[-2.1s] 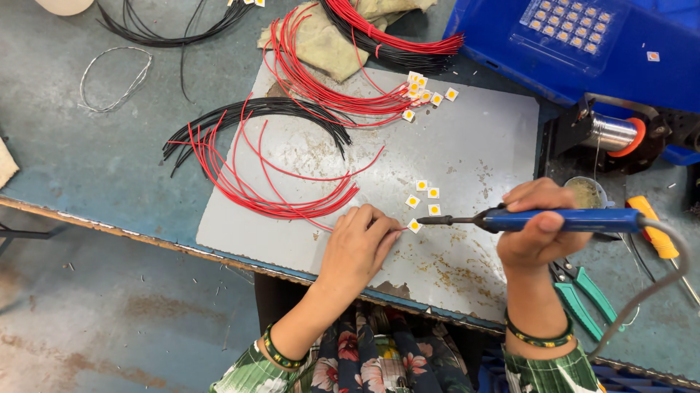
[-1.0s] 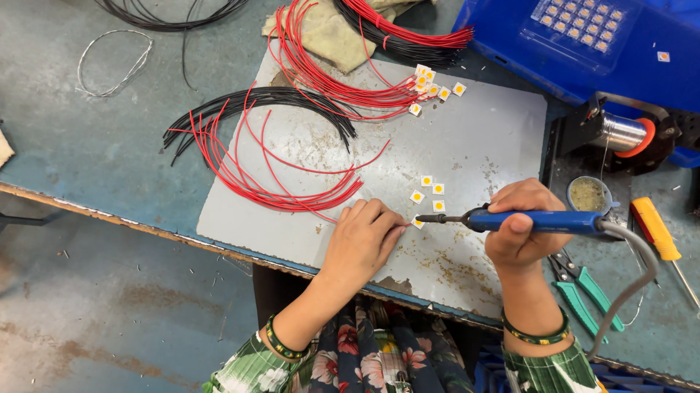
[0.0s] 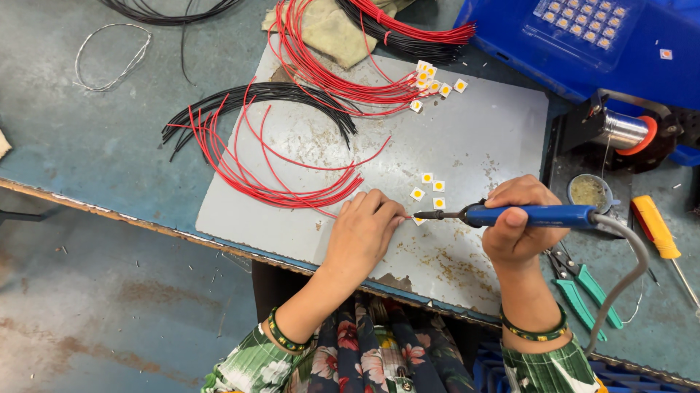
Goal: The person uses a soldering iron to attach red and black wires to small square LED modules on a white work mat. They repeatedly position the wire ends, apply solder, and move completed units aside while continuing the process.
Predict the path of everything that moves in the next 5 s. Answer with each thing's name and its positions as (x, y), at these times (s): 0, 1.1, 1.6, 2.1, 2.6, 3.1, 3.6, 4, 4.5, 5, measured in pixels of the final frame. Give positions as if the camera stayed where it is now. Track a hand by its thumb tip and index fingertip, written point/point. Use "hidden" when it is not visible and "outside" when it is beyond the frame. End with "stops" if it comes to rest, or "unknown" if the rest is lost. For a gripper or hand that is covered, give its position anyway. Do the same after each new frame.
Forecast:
blue soldering iron: (510, 216) (514, 217) (513, 217) (509, 216) (510, 218) (510, 218) (507, 221) (506, 222) (502, 227) (531, 218)
single red wire: (310, 206) (310, 208) (311, 206) (311, 206) (310, 206) (310, 201) (310, 195) (313, 192) (320, 186) (312, 198)
right hand: (512, 215)/(498, 203) (517, 215)/(504, 201) (514, 216)/(502, 203) (509, 216)/(498, 203) (512, 220)/(499, 204) (511, 218)/(498, 203) (508, 222)/(496, 205) (504, 223)/(494, 206) (497, 206)/(498, 213) (537, 204)/(529, 207)

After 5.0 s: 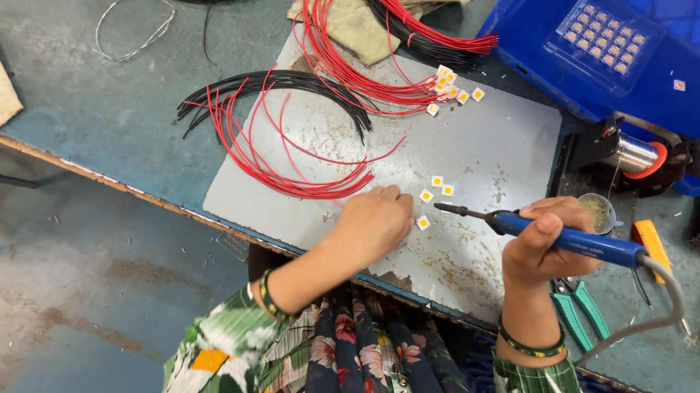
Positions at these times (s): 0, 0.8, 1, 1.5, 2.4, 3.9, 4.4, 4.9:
blue soldering iron: (538, 230) (503, 245) (502, 245) (501, 247) (518, 250) (594, 223) (571, 222) (548, 224)
square LED module: (423, 223) (420, 224) (420, 224) (420, 224) (420, 225) (425, 244) stops
single red wire: (320, 191) (309, 211) (308, 211) (309, 208) (310, 205) stops
single red wire: hidden hidden hidden hidden hidden hidden (273, 174) (295, 187)
left hand: (410, 219)/(402, 211) (405, 233)/(399, 227) (406, 233)/(399, 226) (409, 230)/(400, 221) (406, 229)/(399, 218) (389, 197)/(373, 186) (354, 167)/(348, 164) (389, 221)/(390, 212)
right hand: (546, 217)/(536, 219) (498, 237)/(493, 229) (497, 237)/(493, 227) (493, 239)/(490, 230) (526, 254)/(517, 230) (630, 230)/(598, 213) (594, 223)/(573, 207) (568, 224)/(546, 211)

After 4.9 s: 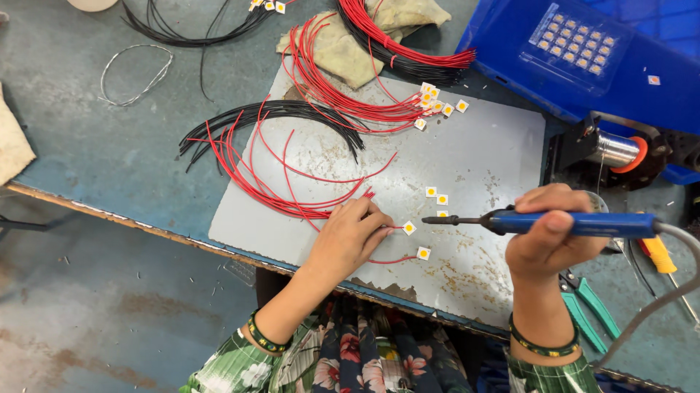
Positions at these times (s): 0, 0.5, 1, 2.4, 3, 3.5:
blue soldering iron: (540, 223) (495, 229) (489, 234) (486, 231) (491, 231) (499, 231)
right hand: (558, 221)/(538, 210) (491, 227)/(485, 214) (478, 228)/(475, 219) (477, 222)/(474, 215) (482, 222)/(479, 216) (497, 226)/(492, 214)

